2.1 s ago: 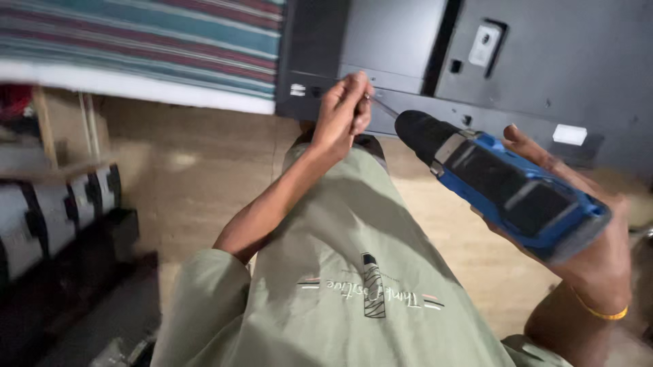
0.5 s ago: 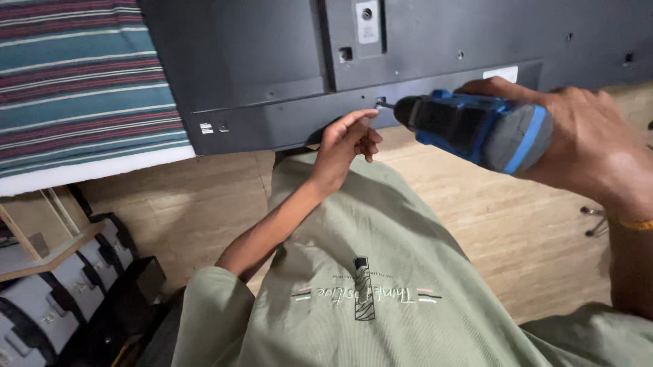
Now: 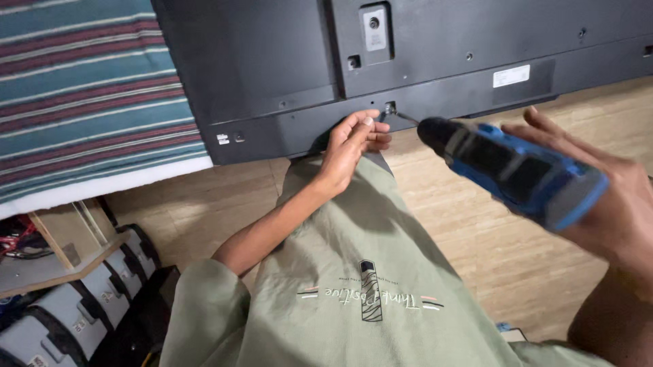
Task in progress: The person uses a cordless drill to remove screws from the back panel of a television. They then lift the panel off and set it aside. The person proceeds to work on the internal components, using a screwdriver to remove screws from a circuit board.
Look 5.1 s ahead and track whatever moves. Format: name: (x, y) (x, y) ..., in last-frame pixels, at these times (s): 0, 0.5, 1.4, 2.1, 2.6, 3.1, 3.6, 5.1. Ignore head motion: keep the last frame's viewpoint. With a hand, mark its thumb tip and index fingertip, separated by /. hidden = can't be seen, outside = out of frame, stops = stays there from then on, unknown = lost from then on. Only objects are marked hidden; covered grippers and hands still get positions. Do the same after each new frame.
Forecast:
blue and black cordless drill: (510, 171) outside outside outside outside outside outside outside
left hand: (367, 119)/(379, 115) (447, 84)/(453, 95) (615, 87)/(623, 89) (611, 86)/(620, 91) (603, 84)/(609, 89) (621, 29)/(622, 43) (630, 38)/(636, 35) (643, 40)/(651, 44)
right hand: (502, 195)/(510, 129) (637, 192)/outside outside outside outside outside outside outside

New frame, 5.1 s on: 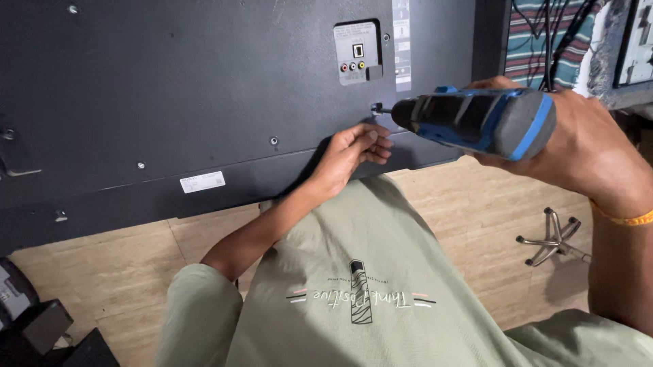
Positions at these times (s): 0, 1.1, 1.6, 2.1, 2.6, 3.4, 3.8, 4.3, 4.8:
blue and black cordless drill: (477, 122) (387, 122) (364, 108) stops
wooden tool drawer with grey front: hidden hidden hidden (296, 134) (304, 176) (307, 167) stops
handful of small black screws: hidden (332, 146) (269, 171) (280, 255) (268, 267) (274, 282) (270, 268) (267, 255) (267, 253)
left hand: (373, 132)/(386, 135) (329, 120)/(338, 142) (250, 155)/(268, 167) (264, 242)/(281, 246) (253, 244)/(272, 244) (265, 257)/(277, 264) (259, 238)/(272, 247) (256, 225)/(268, 236) (256, 226)/(268, 235)
right hand: (473, 154)/(476, 95) (405, 136)/(402, 103) (347, 207)/(350, 199) (281, 194)/(296, 179) (307, 241)/(310, 236) (249, 216)/(238, 198) (241, 194)/(241, 192) (230, 190)/(217, 181) (240, 193)/(228, 188)

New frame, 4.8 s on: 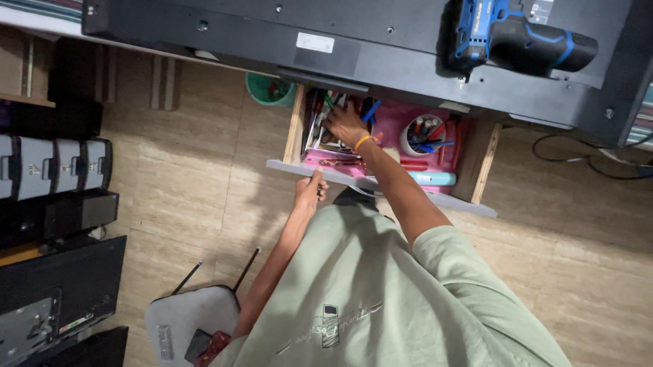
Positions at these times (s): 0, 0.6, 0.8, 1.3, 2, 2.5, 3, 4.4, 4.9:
blue and black cordless drill: (496, 33) (496, 33) (496, 33) (496, 33) (496, 33) (496, 33) (496, 33) outside outside
white handheld magnifier: hidden hidden (336, 127) outside outside hidden hidden hidden hidden
handful of small black screws: (319, 190) (319, 187) (322, 179) (371, 151) (484, 123) (576, 133) (519, 98) hidden hidden
left hand: (324, 156)/(328, 174) (324, 152)/(329, 171) (325, 144)/(330, 161) (379, 128)/(377, 153) (476, 96)/(488, 119) (567, 108)/(583, 132) (512, 71)/(529, 94) (532, 26)/(548, 30) (534, 28)/(546, 26)
right hand: (325, 123)/(317, 117) (319, 115)/(311, 100) (335, 136)/(329, 113) outside outside unknown

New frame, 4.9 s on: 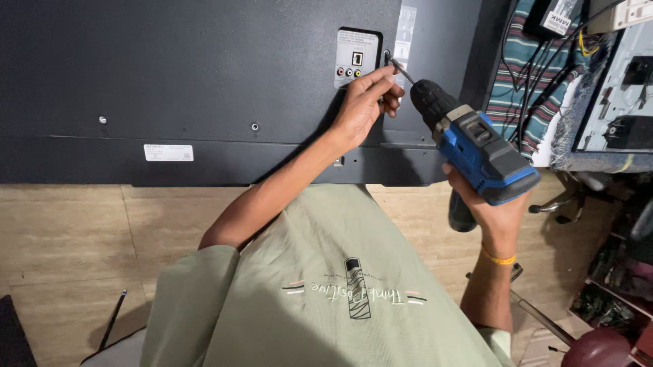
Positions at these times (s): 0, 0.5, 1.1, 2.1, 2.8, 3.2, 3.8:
blue and black cordless drill: (480, 151) (518, 44) (517, 61) (491, 228) (486, 222) (499, 198) (555, 205)
left hand: (388, 79)/(398, 70) (394, 96)/(408, 99) (380, 78)/(397, 79) (419, 162)/(425, 172) (420, 163)/(428, 173) (417, 168)/(422, 179) (409, 140)/(418, 139)
right hand: (448, 168)/(474, 148) (504, 92)/(513, 43) (507, 116)/(518, 69) (462, 244)/(492, 211) (491, 249)/(492, 190) (507, 223)/(497, 159) (531, 232)/(547, 182)

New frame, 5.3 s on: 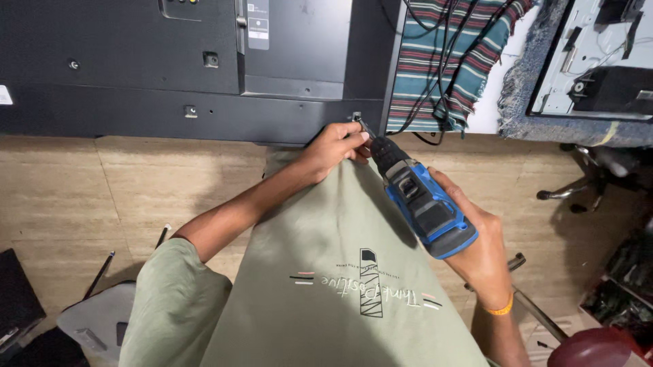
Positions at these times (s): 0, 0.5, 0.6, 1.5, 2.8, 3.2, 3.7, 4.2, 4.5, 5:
blue and black cordless drill: (423, 204) (424, 168) (429, 164) (548, 125) (504, 83) (504, 83) (504, 83) (504, 83) hidden hidden
dark grey television back panel: (163, 56) (163, 56) (163, 56) (163, 56) (163, 56) (237, 20) outside outside outside outside
left hand: (366, 135)/(372, 144) (359, 146)/(371, 147) (358, 145)/(370, 146) (445, 59)/(449, 65) (140, 119)/(133, 106) (73, 177)/(70, 168) unknown
right hand: (425, 226)/(433, 171) (442, 191)/(422, 123) (441, 186)/(419, 118) (517, 140)/(573, 107) (267, 153)/(270, 74) (293, 125)/(277, 54) (301, 121)/(288, 58) (302, 119)/(297, 56) (325, 118)/(326, 62) (326, 112)/(332, 58)

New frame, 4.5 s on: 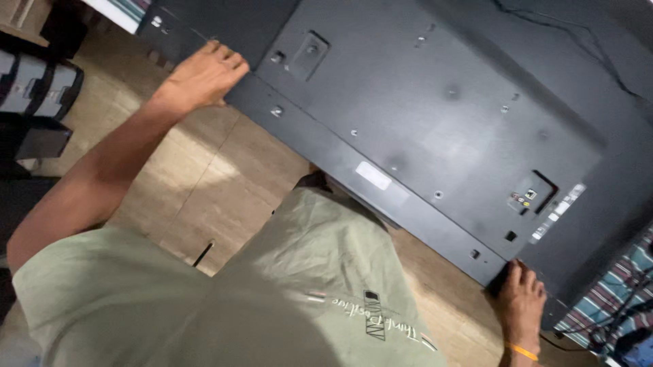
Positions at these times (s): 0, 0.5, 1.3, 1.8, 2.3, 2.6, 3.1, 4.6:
dark grey television back panel: (439, 107) (415, 91) (384, 83) (345, 59) (353, 81) (353, 92) (344, 85) (355, 83)
left hand: (222, 103)/(241, 65) (192, 73)/(213, 46) (190, 83)/(189, 14) (177, 85)/(181, 10) (216, 106)/(236, 63) (213, 110)/(233, 61) (203, 105)/(222, 55) (225, 126)/(224, 117)
right hand: (484, 291)/(515, 261) (485, 286)/(522, 263) (325, 160)/(341, 127) (213, 107)/(233, 46) (230, 121)/(245, 69) (225, 121)/(242, 69) (212, 119)/(233, 63) (373, 218)/(354, 205)

